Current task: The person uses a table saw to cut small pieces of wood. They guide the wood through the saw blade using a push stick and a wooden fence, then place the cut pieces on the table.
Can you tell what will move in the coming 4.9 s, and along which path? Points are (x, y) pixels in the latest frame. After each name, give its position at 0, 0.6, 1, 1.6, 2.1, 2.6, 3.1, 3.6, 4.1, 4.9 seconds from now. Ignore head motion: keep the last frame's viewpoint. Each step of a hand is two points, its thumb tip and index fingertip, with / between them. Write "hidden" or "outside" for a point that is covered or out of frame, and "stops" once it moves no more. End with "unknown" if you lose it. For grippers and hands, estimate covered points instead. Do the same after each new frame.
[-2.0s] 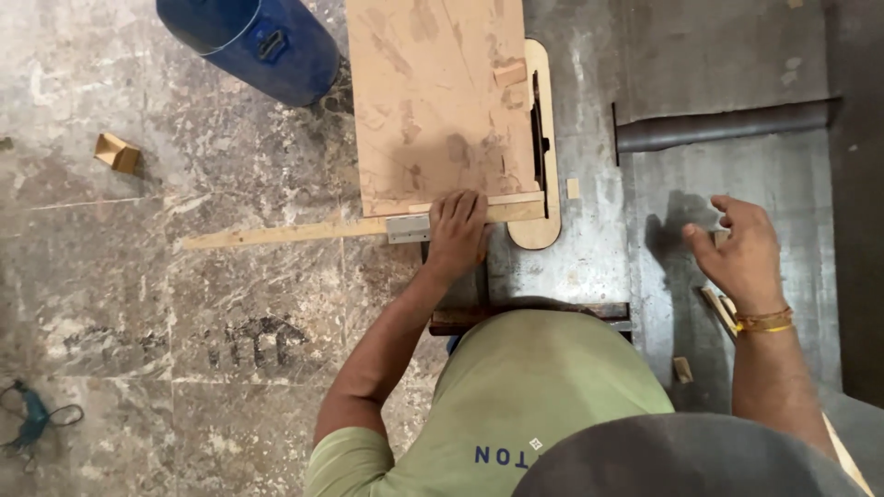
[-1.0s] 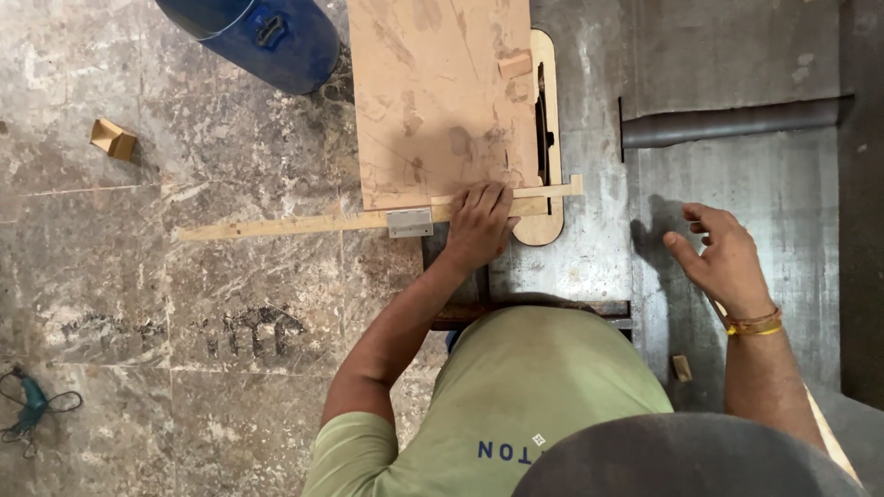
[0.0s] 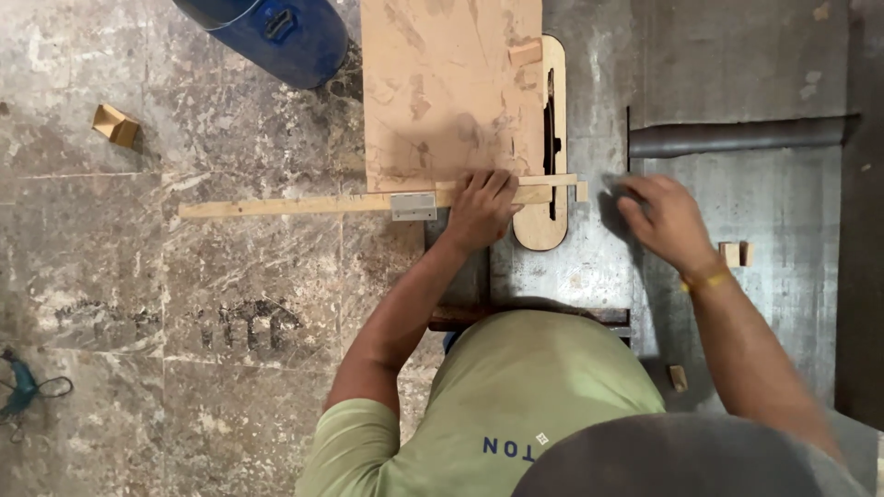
plywood saw sled with wooden fence: (454, 97) (453, 94) (452, 90) (451, 104) (469, 103) (468, 107) stops
thin wooden strip: (497, 182) (500, 182) (493, 180) (479, 194) (493, 192) (503, 193) (506, 194) stops
small cut wood piece: hidden hidden (563, 176) (750, 232) (777, 251) (754, 244) (756, 248) (743, 251) (738, 252) hidden
left hand: (519, 208)/(514, 179) (520, 207)/(515, 178) (519, 207)/(515, 179) (516, 218)/(516, 187) stops
right hand: (621, 202)/(624, 179) (573, 182)/(578, 179) (575, 183)/(576, 178) (744, 242)/(756, 245) (776, 251)/(793, 255) (762, 239)/(775, 234) (766, 239)/(777, 238) (736, 273)/(747, 228) (729, 271)/(729, 234) (684, 247)/(700, 204)

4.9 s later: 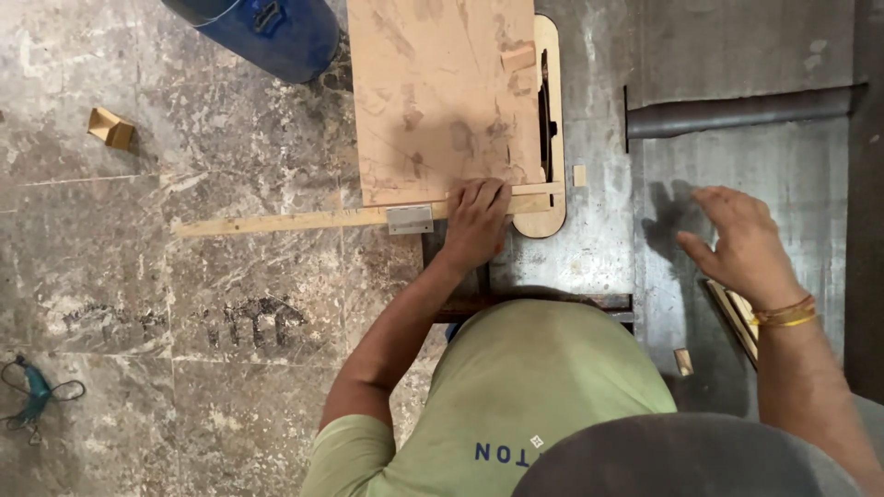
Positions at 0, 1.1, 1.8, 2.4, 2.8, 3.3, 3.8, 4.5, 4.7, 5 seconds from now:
plywood saw sled with wooden fence: (447, 106) (440, 109) (438, 99) (436, 100) (436, 95) (439, 109) (469, 110) (457, 117) stops
thin wooden strip: (500, 192) (509, 191) (507, 183) (503, 183) (495, 181) (500, 200) (518, 198) (525, 202) stops
small cut wood piece: hidden hidden hidden hidden (555, 171) (769, 210) (755, 245) stops
right hand: (682, 237)/(697, 191) (624, 235)/(631, 197) (571, 188)/(569, 171) (561, 180)/(562, 175) (566, 180)/(572, 180) (762, 225)/(776, 230) (767, 239)/(794, 242) (619, 214)/(627, 194) stops

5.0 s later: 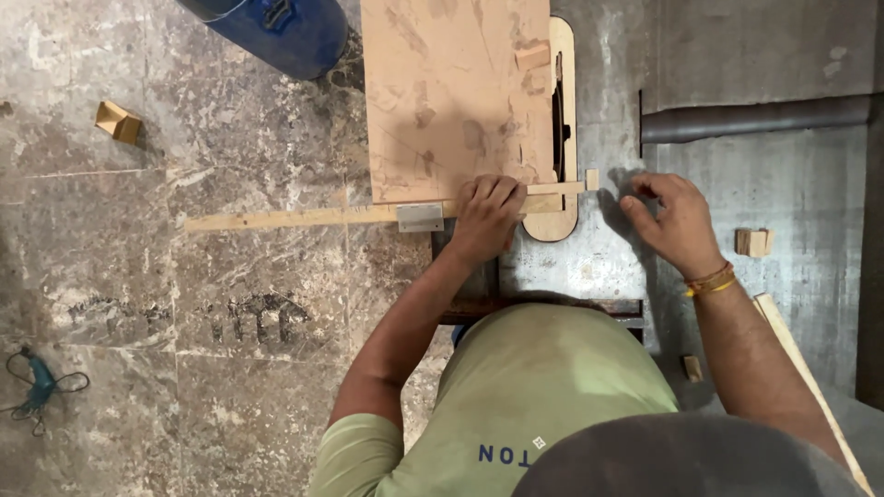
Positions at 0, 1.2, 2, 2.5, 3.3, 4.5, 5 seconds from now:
plywood saw sled with wooden fence: (460, 105) (457, 102) (455, 95) (454, 86) (452, 103) (472, 104) (470, 100)
thin wooden strip: (533, 189) (535, 185) (528, 180) (525, 177) (526, 198) (540, 197) (552, 189)
small cut wood piece: hidden hidden hidden (568, 176) (793, 233) (767, 255) (767, 255)
right hand: (625, 202)/(635, 183) (590, 189)/(588, 170) (575, 178)/(582, 177) (578, 174)/(581, 173) (783, 245)/(799, 249) (688, 238)/(703, 220) (670, 245)/(684, 227)

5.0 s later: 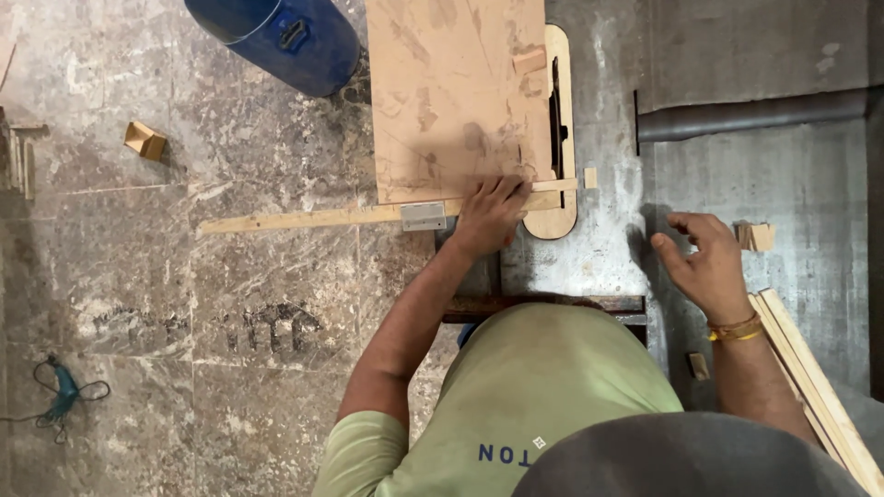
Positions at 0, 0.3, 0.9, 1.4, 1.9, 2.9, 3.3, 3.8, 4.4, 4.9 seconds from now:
plywood saw sled with wooden fence: (461, 104) (455, 105) (453, 105) (453, 107) (452, 105) (450, 103) (448, 97) (446, 91) (448, 104) (460, 123)
thin wooden strip: (543, 186) (543, 187) (543, 187) (547, 188) (544, 184) (539, 183) (532, 181) (534, 180) (538, 194) (544, 212)
small cut wood piece: hidden hidden hidden hidden hidden hidden (561, 179) (567, 171) (792, 237) (778, 238)
left hand: (520, 218)/(526, 185) (527, 217)/(529, 186) (529, 215)/(529, 183) (529, 217)/(529, 184) (528, 212)/(528, 180) (529, 211)/(528, 179) (527, 210)/(529, 180) (527, 209)/(528, 182) (524, 223)/(531, 191) (536, 240)/(539, 206)
right hand: (657, 237)/(671, 220) (632, 234)/(643, 216) (620, 234)/(630, 214) (592, 195)/(595, 178) (586, 179)/(586, 168) (570, 179)/(576, 180) (571, 180)/(567, 173) (578, 175)/(581, 173) (782, 249)/(795, 250) (776, 246)/(787, 253)

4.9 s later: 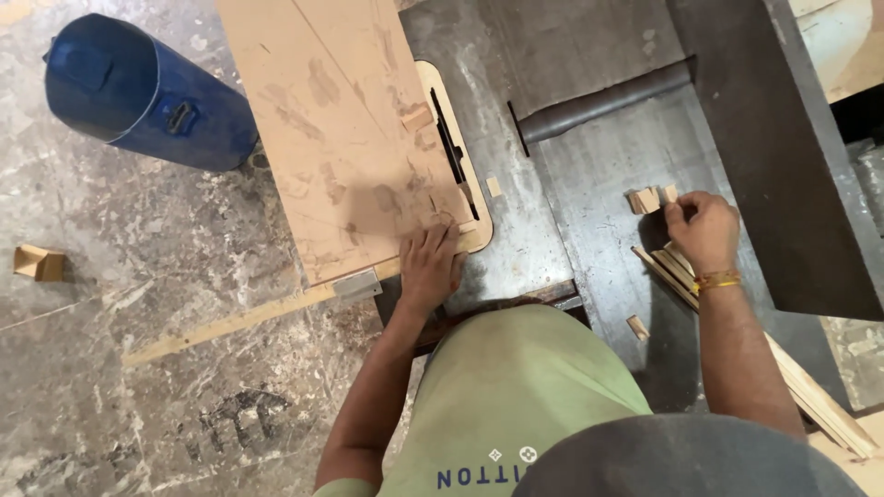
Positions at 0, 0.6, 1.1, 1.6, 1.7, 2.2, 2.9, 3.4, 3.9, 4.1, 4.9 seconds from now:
right hand: (670, 202)/(680, 205) (696, 203)/(705, 194) (616, 206)/(625, 195) (563, 235)/(568, 215) (551, 235)/(553, 215) (503, 208)/(501, 195) (492, 214)/(485, 199) (486, 213)/(480, 201) (488, 210)/(482, 202) stops

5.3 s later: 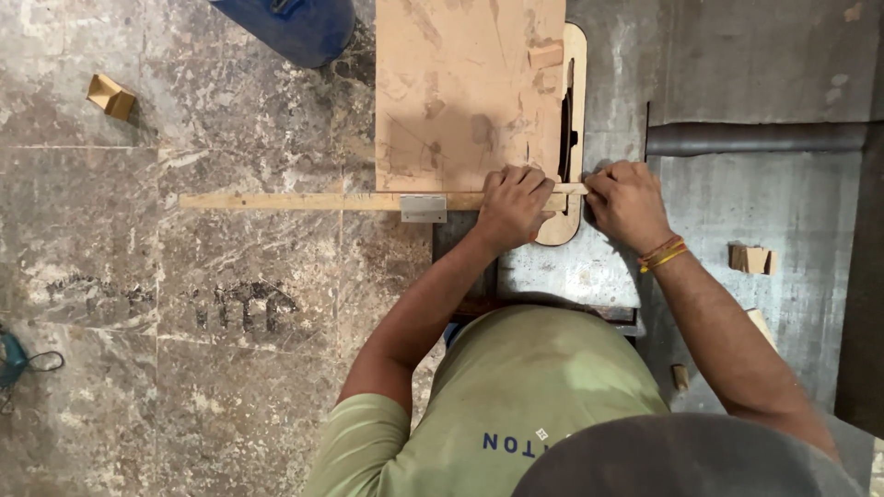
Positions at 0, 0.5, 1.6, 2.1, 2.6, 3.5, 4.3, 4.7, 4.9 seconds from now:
plywood saw sled with wooden fence: (468, 98) (468, 98) (466, 90) (466, 88) (466, 85) (469, 129) (473, 133) (473, 134) (474, 127)
thin wooden strip: (564, 188) (569, 188) (560, 181) (559, 180) (557, 179) (555, 221) (562, 224) (554, 229) (534, 214)
small cut wood piece: hidden hidden hidden hidden (576, 180) (671, 242) (575, 224) (578, 229) (627, 238)
left hand: (552, 216)/(551, 182) (552, 217)/(551, 182) (551, 210)/(552, 178) (551, 210)/(552, 177) (549, 209)/(553, 175) (555, 248)/(549, 222) (546, 234)/(554, 226) (548, 227)/(555, 221) (531, 216)/(541, 209)
right hand: (589, 193)/(589, 185) (610, 180)/(602, 165) (583, 185)/(582, 177) (585, 183)/(579, 173) (584, 183)/(583, 174) (669, 258)/(675, 246) (575, 234)/(569, 236) (583, 242)/(576, 239) (625, 253)/(621, 248)

